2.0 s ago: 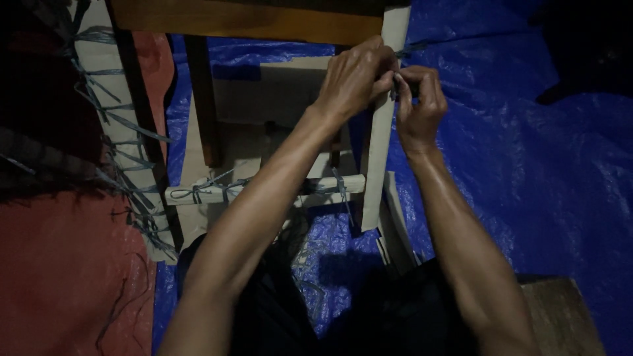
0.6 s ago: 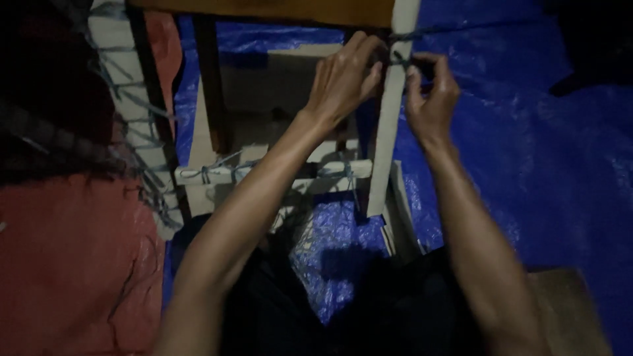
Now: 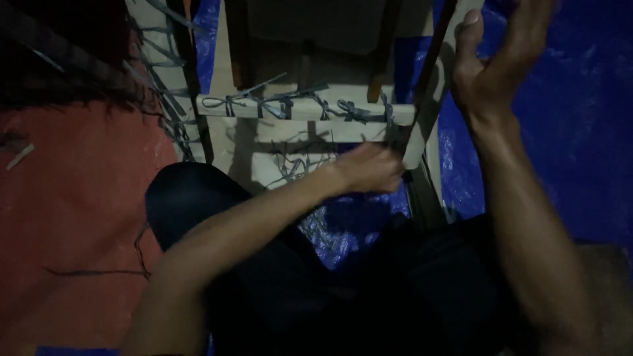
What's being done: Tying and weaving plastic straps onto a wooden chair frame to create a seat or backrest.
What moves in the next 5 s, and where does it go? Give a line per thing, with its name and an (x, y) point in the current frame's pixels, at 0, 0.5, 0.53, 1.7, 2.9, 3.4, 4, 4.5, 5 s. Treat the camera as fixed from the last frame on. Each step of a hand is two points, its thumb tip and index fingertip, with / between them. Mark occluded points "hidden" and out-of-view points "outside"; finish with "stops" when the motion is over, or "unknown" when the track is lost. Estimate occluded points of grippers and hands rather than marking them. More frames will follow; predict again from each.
gray plastic strap: hidden hidden hidden (400, 77) (467, 41) (473, 39) (453, 33) (456, 23) (455, 19)
left hand: (388, 177)/(385, 175) (337, 211)/(332, 208) (337, 211)/(332, 210) (398, 89)/(411, 76) (423, 45)/(433, 27) (403, 12)/(397, 10) (443, 46)/(443, 32) (458, 38)/(454, 17) outside
right hand: (476, 9)/outside (492, 13)/outside (492, 13)/outside (402, 68)/(396, 82) (442, 54)/(440, 64) (496, 45)/(495, 63) (467, 18)/(469, 27) (460, 23)/(459, 14) (463, 24)/(457, 32)

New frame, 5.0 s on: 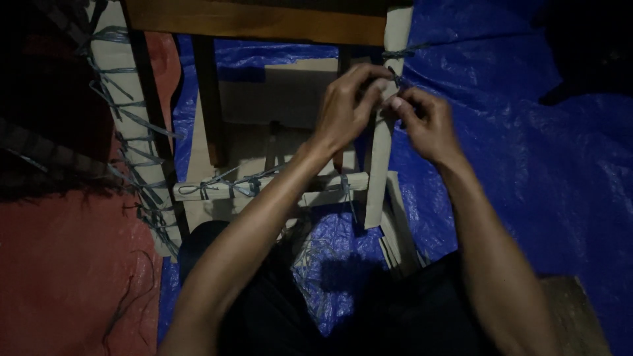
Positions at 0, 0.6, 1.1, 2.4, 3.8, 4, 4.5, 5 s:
gray plastic strap: (388, 102) (392, 108) (392, 102) (393, 102) (386, 106) (392, 108) (394, 102) (388, 117)
left hand: (384, 89)/(390, 79) (384, 97)/(377, 108) (381, 96)/(383, 101) (387, 104)/(391, 92) (380, 121)/(380, 111) (389, 113)/(390, 104) (392, 112)/(391, 96) (374, 120)/(374, 114)
right hand: (395, 104)/(392, 109) (398, 110)/(398, 107) (415, 97)/(414, 98) (404, 100)/(402, 100) (392, 107)/(390, 106) (394, 112)/(385, 109) (395, 109)/(391, 116) (393, 107)/(393, 117)

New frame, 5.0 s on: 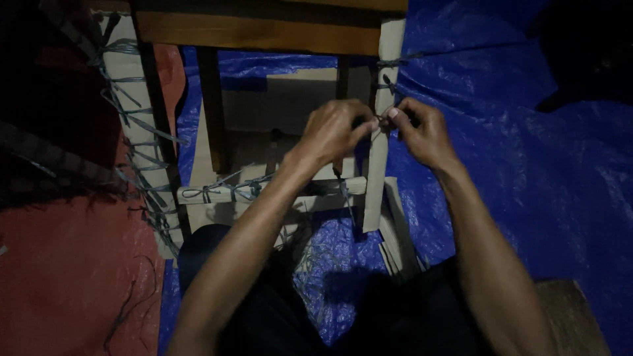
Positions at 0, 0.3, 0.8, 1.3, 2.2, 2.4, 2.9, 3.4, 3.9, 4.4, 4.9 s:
gray plastic strap: (383, 121) (384, 118) (386, 114) (387, 112) (384, 106) (385, 107) (392, 103) (391, 106) stops
left hand: (369, 123)/(370, 118) (372, 111)/(377, 108) (379, 104)/(375, 116) (386, 106)/(385, 109) (360, 98)/(355, 98) (361, 99)/(357, 99) (392, 111)/(394, 97) (390, 106)/(390, 102) (377, 110)/(375, 109) (375, 109)/(371, 111) (385, 104)/(378, 102)
right hand: (388, 111)/(388, 121) (390, 115)/(395, 119) (393, 119)/(388, 114) (397, 109)/(397, 112) (398, 110)/(394, 111) (399, 108)/(399, 111) (406, 97)/(405, 100) (389, 110)/(389, 104) (398, 101)/(396, 107) (401, 97)/(400, 107) (390, 109)/(388, 104)

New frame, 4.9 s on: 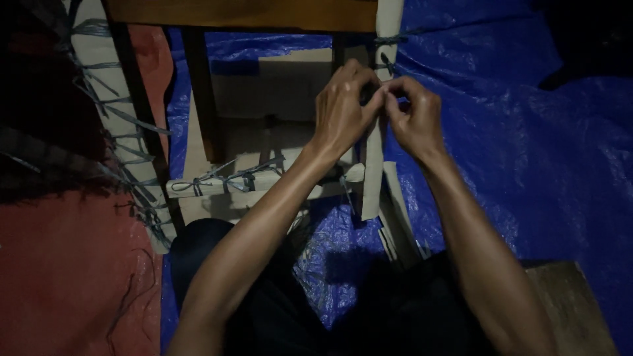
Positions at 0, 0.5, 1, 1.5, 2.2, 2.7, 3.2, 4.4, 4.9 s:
gray plastic strap: (383, 90) (382, 90) (386, 91) (385, 91) (379, 90) (380, 88) (382, 86) (394, 88) (371, 97)
left hand: (380, 90)/(373, 88) (376, 95)/(381, 88) (382, 98)/(386, 90) (379, 93)/(378, 90) (363, 84)/(360, 66) (382, 98)/(379, 96) (386, 101)/(381, 97) (358, 98)/(353, 84) (282, 199)/(284, 203)
right hand: (385, 95)/(384, 89) (388, 87)/(388, 86) (390, 88)/(392, 87) (391, 89)/(393, 86) (389, 95)/(387, 93) (389, 95)/(388, 91) (389, 90)/(388, 91) (435, 79)/(439, 77) (427, 99)/(432, 93)

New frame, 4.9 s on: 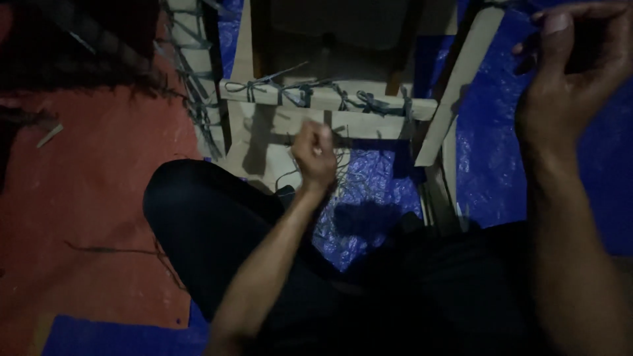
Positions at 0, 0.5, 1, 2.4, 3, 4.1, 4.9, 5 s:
gray plastic strap with a flared end: hidden hidden (339, 153) (403, 119) (394, 116) (430, 45) (459, 38) (461, 31)
left hand: (326, 128)/(327, 134) (320, 186)/(315, 182) (337, 156)/(339, 153) (342, 136)/(348, 137) (310, 129)/(313, 124) (354, 40)/(360, 38) (445, 40)/(445, 39) (444, 31)/(441, 32)
right hand: (563, 13)/(576, 3) (510, 37)/(517, 38) (478, 49)/(484, 51) (468, 87)/(468, 102) (491, 79)/(502, 94) (509, 45)/(494, 69) (478, 47)/(476, 61) (490, 42)/(489, 57)

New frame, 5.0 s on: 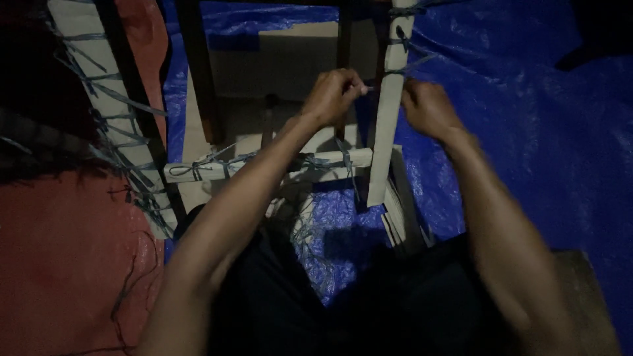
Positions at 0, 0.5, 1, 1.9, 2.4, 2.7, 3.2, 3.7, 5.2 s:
gray plastic strap with a flared end: (377, 87) (374, 85) (373, 94) (354, 84) (343, 104) (345, 102) stops
left hand: (363, 89)/(362, 90) (345, 91)/(343, 97) (334, 102)/(332, 108) (316, 94)/(318, 93) (314, 91)/(318, 90) (309, 82)/(302, 88) (349, 114)/(342, 104) (321, 92)/(323, 99) (322, 90)/(328, 97)
right hand: (402, 93)/(405, 104) (424, 105)/(424, 115) (430, 108)/(429, 120) (387, 97)/(397, 93) (355, 114)/(349, 130) (357, 114)/(352, 122) (356, 116)/(353, 123) (358, 114)/(353, 121) (366, 113)/(362, 114)

